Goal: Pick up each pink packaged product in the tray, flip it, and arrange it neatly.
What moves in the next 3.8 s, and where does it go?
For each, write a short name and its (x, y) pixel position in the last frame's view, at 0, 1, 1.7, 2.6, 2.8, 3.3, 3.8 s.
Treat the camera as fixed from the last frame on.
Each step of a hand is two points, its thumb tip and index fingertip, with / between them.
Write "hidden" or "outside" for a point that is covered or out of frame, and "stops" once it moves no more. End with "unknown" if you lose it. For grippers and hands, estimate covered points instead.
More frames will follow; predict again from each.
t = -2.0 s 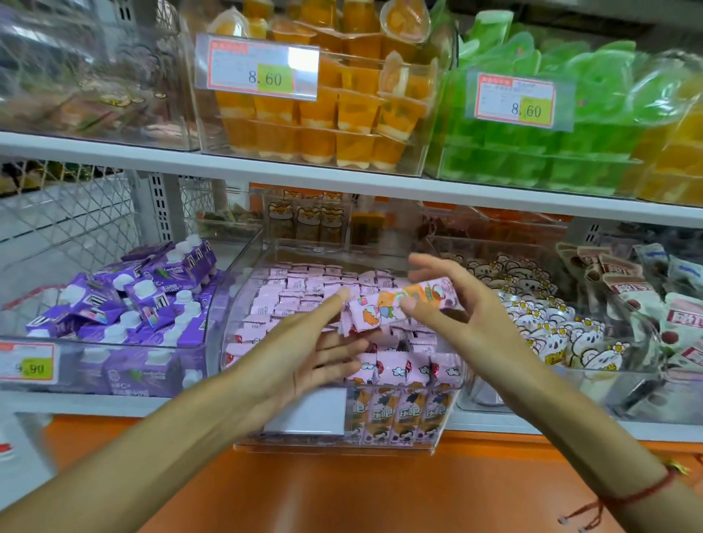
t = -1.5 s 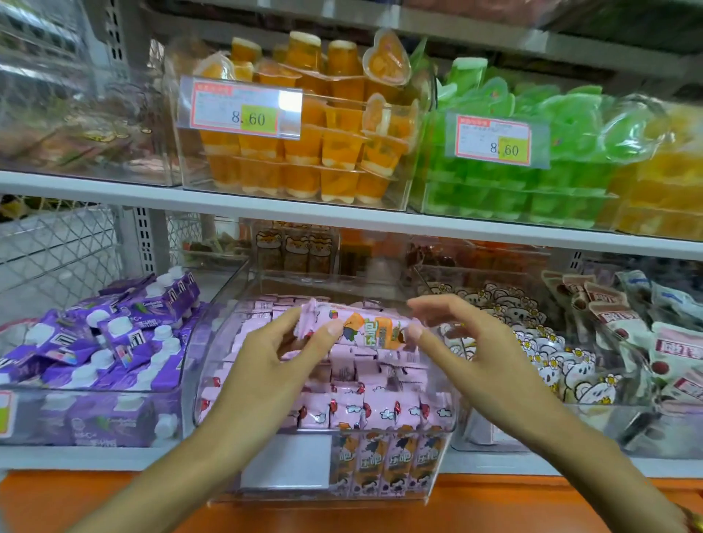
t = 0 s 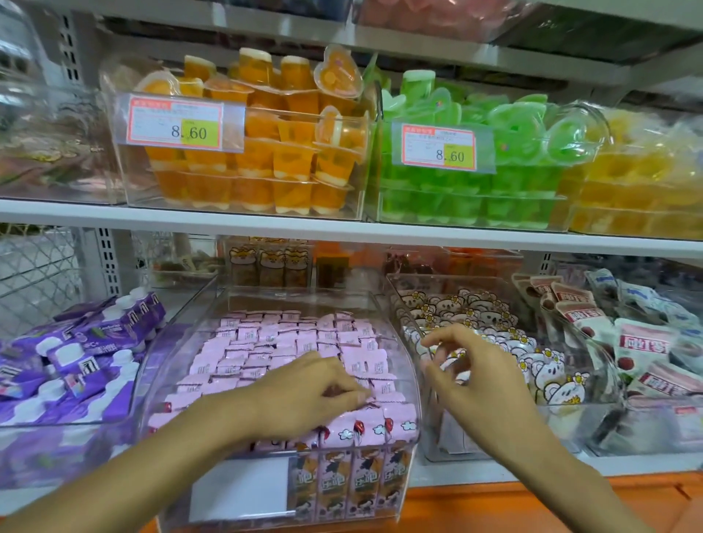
pink snack packet: hidden (388, 372) (397, 373) (377, 331) (354, 350) (416, 329) (395, 372)
left hand: (373, 395)/(352, 418) (387, 344)/(389, 359) (370, 371)/(372, 369) (359, 352)/(358, 312) (342, 336)/(344, 346) (354, 396)/(366, 355) (354, 404)/(366, 393)
right hand: (424, 364)/(416, 354) (410, 375)/(410, 363) (386, 369)/(395, 367) (426, 315)/(413, 338) (396, 320)/(393, 298) (406, 329)/(446, 290) (388, 378)/(394, 354)

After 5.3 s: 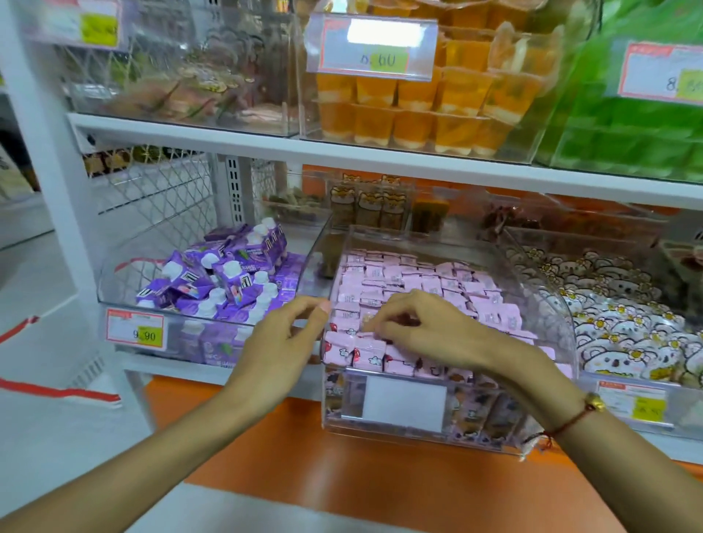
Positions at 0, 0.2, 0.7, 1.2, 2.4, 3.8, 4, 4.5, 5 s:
pink snack packet: hidden hidden (345, 312) (395, 244) (380, 263) hidden hidden hidden hidden
pink snack packet: hidden hidden hidden hidden hidden hidden (373, 279) (383, 289) (417, 288)
left hand: (330, 301)/(343, 308) (337, 313)/(341, 297) (334, 294)/(333, 274) (328, 303)/(346, 241) (333, 302)/(332, 273) (386, 293)/(385, 291) (383, 238)/(386, 241) (341, 241)/(353, 245) (382, 262)/(374, 241)
right hand: (373, 321)/(365, 342) (346, 303)/(351, 306) (344, 295)/(350, 312) (448, 221)/(426, 229) (362, 264)/(403, 236) (407, 321)/(395, 307) (407, 320)/(394, 311) (369, 323)/(387, 267) (423, 269)/(392, 294)

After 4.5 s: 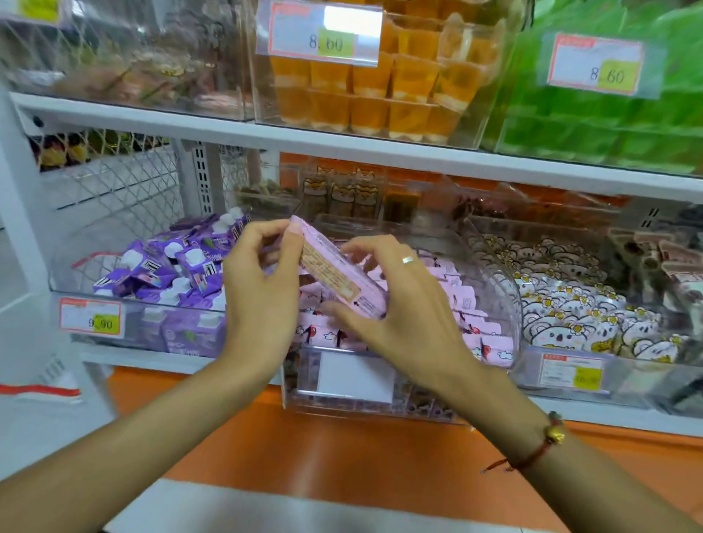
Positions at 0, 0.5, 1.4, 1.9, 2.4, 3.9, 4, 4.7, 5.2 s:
pink snack packet: (336, 268) (369, 268) (325, 272) hidden hidden hidden hidden hidden hidden
pink snack packet: hidden hidden hidden hidden hidden (343, 233) (346, 252) (359, 290) hidden
left hand: (295, 223)/(305, 225) (335, 242)/(328, 224) (336, 267)/(339, 237) (340, 288)/(350, 289) (367, 283)/(364, 291) (334, 234)/(327, 197) (340, 252)/(337, 212) (367, 296)/(369, 282) (384, 289)/(386, 289)
right hand: (322, 302)/(340, 247) (375, 250)/(346, 274) (364, 299)/(364, 315) (377, 298)/(365, 300) (390, 307)/(374, 294) (398, 280)/(396, 268) (384, 305)/(378, 286) (382, 305)/(377, 287) (401, 303)/(397, 287)

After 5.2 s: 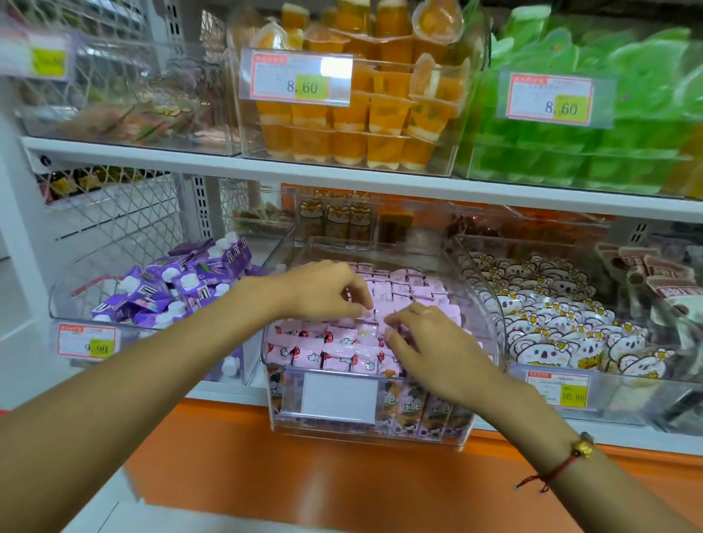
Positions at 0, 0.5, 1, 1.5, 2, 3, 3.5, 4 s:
pink snack packet: hidden (367, 322) (372, 326) (367, 326) (370, 295) (386, 273) (351, 293) (366, 315)
left hand: (369, 309)/(372, 309) (372, 304)/(370, 307) (373, 315)/(371, 317) (338, 310)/(354, 315) (340, 313)/(353, 317) (362, 269)/(368, 252) (348, 295)/(346, 271) (370, 323)/(381, 295)
right hand: (385, 322)/(382, 306) (386, 326)/(384, 315) (385, 317)/(384, 319) (372, 313)/(374, 322) (383, 263)/(381, 268) (416, 263)/(398, 268) (382, 330)/(388, 304) (382, 326)/(384, 314)

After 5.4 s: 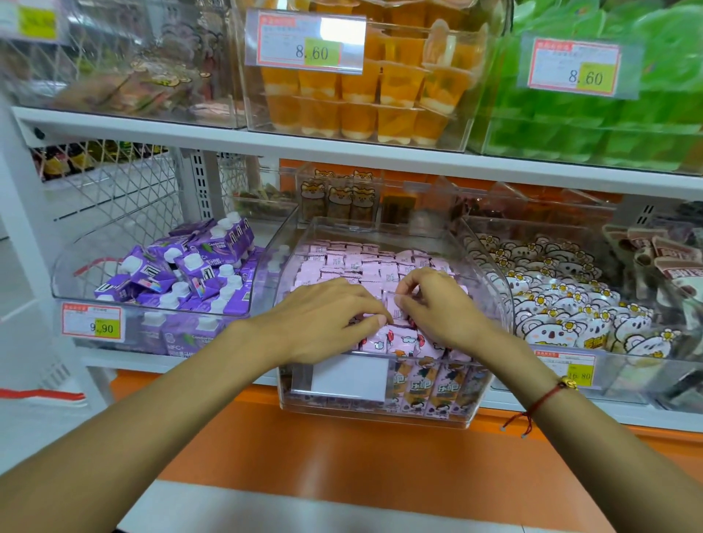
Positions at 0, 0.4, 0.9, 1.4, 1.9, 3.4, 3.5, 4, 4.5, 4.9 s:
pink snack packet: (398, 308) (415, 248) (365, 235) (385, 257) (378, 274) hidden hidden hidden hidden hidden
pink snack packet: hidden hidden hidden hidden hidden hidden hidden hidden (420, 292) (446, 256)
left hand: (384, 315)/(391, 317) (381, 303)/(390, 312) (366, 241)/(366, 241) (370, 238)/(370, 229) (369, 265)/(365, 238) (368, 297)/(379, 295) (368, 297)/(379, 295) (406, 313)/(401, 307) (406, 318)/(400, 311) (413, 262)/(399, 223)
right hand: (396, 293)/(396, 301) (451, 214)/(450, 212) (388, 267)/(409, 218) (420, 257)/(410, 263) (408, 301)/(410, 273) (403, 297)/(387, 294) (402, 300)/(385, 301) (410, 298)/(409, 293) (423, 272)/(423, 275) (490, 210)/(485, 214)

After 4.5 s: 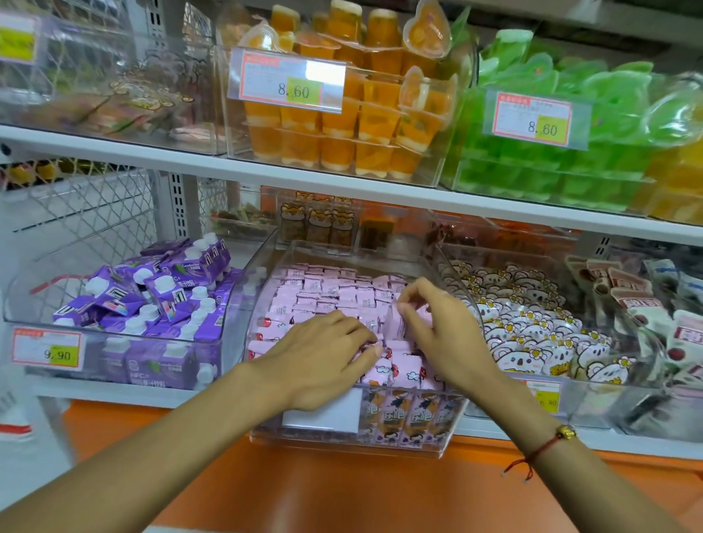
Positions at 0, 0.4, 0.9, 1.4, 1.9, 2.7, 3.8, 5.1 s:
pink snack packet: (395, 320) (419, 286) (393, 291) (397, 283) (374, 312) hidden hidden hidden
pink snack packet: hidden hidden hidden hidden hidden hidden (448, 281) (417, 295)
left hand: (381, 347)/(375, 338) (387, 293)/(375, 252) (369, 284)/(386, 310) (380, 295)/(376, 270) (374, 316)/(362, 289) (392, 326)/(394, 331) (414, 322)/(411, 250) (407, 308)/(386, 250)
right hand: (398, 300)/(399, 304) (461, 244)/(456, 248) (408, 267)/(394, 276) (420, 269)/(439, 269) (399, 355)/(387, 339) (438, 315)/(431, 300) (500, 251)/(490, 256) (411, 308)/(414, 272)

